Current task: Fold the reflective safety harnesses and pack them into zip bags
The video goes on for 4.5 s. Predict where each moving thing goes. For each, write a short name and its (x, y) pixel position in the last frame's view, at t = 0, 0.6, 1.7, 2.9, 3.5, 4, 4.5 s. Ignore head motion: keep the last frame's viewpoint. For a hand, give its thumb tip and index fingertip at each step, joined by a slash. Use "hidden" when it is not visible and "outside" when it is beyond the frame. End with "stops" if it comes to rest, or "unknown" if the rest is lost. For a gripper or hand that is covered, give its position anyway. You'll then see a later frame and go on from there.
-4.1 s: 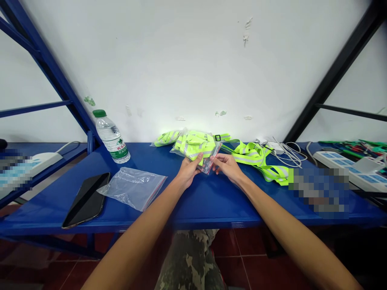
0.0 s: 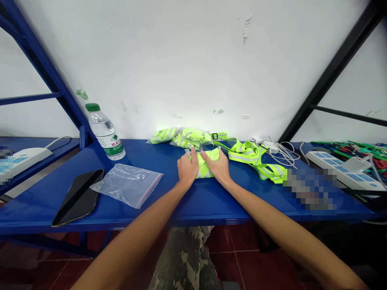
zip bag with folded neon harness: (203, 163) (200, 165) (198, 111) (194, 124) stops
empty clear zip bag: (129, 184) (129, 184) (180, 175) (189, 163) (183, 159) stops
neon reflective harness with black buckle: (251, 157) (251, 157) (251, 157) (251, 157) (226, 160) (221, 160) (224, 149)
left hand: (195, 148)/(197, 159) (190, 149)/(193, 161) (206, 163)/(204, 165) (208, 162)/(209, 163) (219, 169)/(211, 145) (203, 146)/(203, 147) (172, 135)/(176, 137)
right hand: (203, 153)/(209, 153) (202, 154)/(207, 152) (203, 121)/(206, 108) (226, 155)/(222, 153) (211, 147)/(213, 145) (218, 150)/(216, 143) (260, 132)/(259, 129)

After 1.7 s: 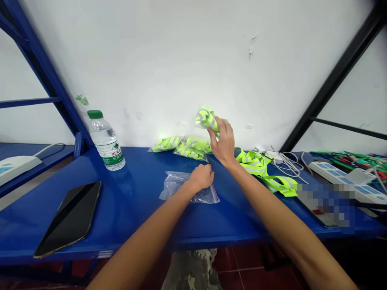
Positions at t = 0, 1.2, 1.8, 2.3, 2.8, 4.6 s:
zip bag with folded neon harness: (208, 120) (203, 133) stops
empty clear zip bag: (189, 188) (194, 177) (187, 178) stops
neon reflective harness with black buckle: (259, 168) (261, 168) (237, 171) (231, 171) (234, 159) (237, 167)
left hand: (213, 173)/(211, 176) (215, 172)/(216, 173) (229, 181)/(219, 155) (210, 156)/(210, 157) (178, 144)/(182, 146) (198, 151)/(192, 139)
right hand: (212, 130)/(215, 117) (233, 165)/(228, 162) (220, 157)/(221, 155) (227, 160)/(223, 153) (270, 143)/(268, 140) (250, 140)/(248, 135)

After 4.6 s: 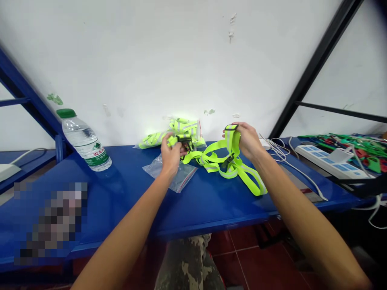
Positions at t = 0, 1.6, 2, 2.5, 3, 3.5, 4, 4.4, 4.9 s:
neon reflective harness with black buckle: (221, 158) (209, 167) (204, 170) (204, 171) (204, 171) (204, 171) (205, 172) stops
left hand: (183, 145)/(176, 134) (192, 141)/(176, 136) (195, 145)/(179, 138) (194, 146)/(180, 138) (192, 145)/(179, 139) (195, 147)/(182, 138) (201, 151)/(190, 138) (194, 141)/(195, 141) (195, 146)/(195, 154)
right hand: (233, 130)/(232, 125) (205, 146)/(206, 150) (204, 149)/(201, 145) (204, 152)/(201, 149) (203, 152)/(202, 151) stops

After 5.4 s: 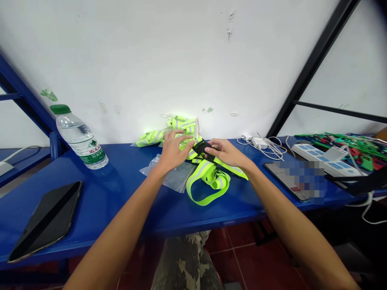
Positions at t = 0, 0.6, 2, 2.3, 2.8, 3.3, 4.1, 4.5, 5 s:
neon reflective harness with black buckle: (207, 169) (212, 165) (210, 151) (213, 150) (210, 153) (208, 156) (203, 142) (203, 142) (199, 153)
left hand: (194, 140)/(193, 141) (211, 139)/(204, 140) (218, 118)/(209, 123) (197, 137)/(202, 125) (185, 136)/(176, 126) (182, 139)/(170, 136) (172, 118)/(166, 112) (172, 124)/(168, 121) (185, 114)/(179, 113)
right hand: (204, 150)/(204, 150) (213, 152)/(215, 146) (204, 140)/(207, 120) (217, 140)/(217, 125) (229, 139)/(238, 144) (236, 146)/(250, 150) (248, 119)/(250, 108) (252, 130)/(257, 133) (236, 159)/(233, 147)

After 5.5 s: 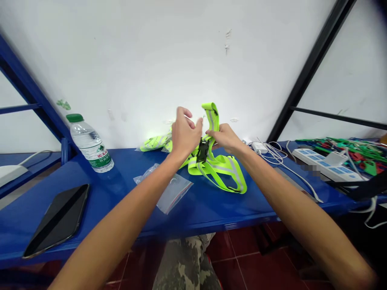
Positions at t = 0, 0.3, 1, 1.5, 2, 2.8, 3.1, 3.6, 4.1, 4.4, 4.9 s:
neon reflective harness with black buckle: (212, 158) (207, 156) (231, 148) (231, 140) (224, 156) (221, 165) (220, 165) (218, 166) (212, 165) (209, 166) (207, 162)
left hand: (205, 121)/(195, 117) (213, 149)/(205, 131) (209, 155)/(199, 154) (209, 117)/(199, 122) (200, 173)/(190, 162) (217, 175)/(219, 170) (207, 178)/(211, 174) (214, 184)/(214, 175) (208, 188)/(208, 175) (190, 193)/(182, 173) (180, 168)/(178, 155)
right hand: (205, 133)/(206, 135) (223, 122)/(224, 117) (270, 108)/(271, 107) (272, 106)/(275, 104) (257, 152)/(249, 159) (243, 169)/(248, 168) (246, 172)/(251, 169) (239, 177)/(234, 163) (219, 178)/(216, 179) (214, 180)/(211, 174) (216, 179)/(212, 176)

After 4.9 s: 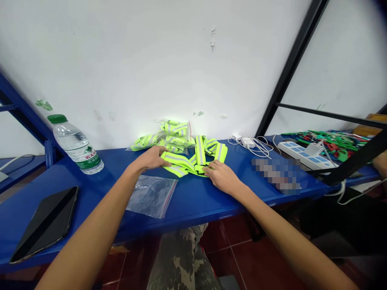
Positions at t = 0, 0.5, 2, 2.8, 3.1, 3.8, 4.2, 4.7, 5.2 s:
neon reflective harness with black buckle: (198, 159) (206, 156) (203, 158) (207, 160) (206, 162) (206, 162) (206, 161) (202, 166) (204, 166)
left hand: (171, 165)/(170, 154) (213, 167)/(211, 168) (208, 173)/(206, 164) (207, 164)/(199, 166) (205, 163)/(200, 171) (204, 164)/(203, 164) (204, 159)/(201, 162) (200, 160)/(199, 162) (199, 161)/(199, 161)
right hand: (206, 174)/(204, 171) (212, 178)/(208, 177) (209, 179)/(206, 166) (210, 169)/(210, 171) (209, 169)/(209, 173) (206, 182)/(203, 173) (208, 167)/(205, 168) (204, 165)/(203, 169) (204, 182)/(205, 172)

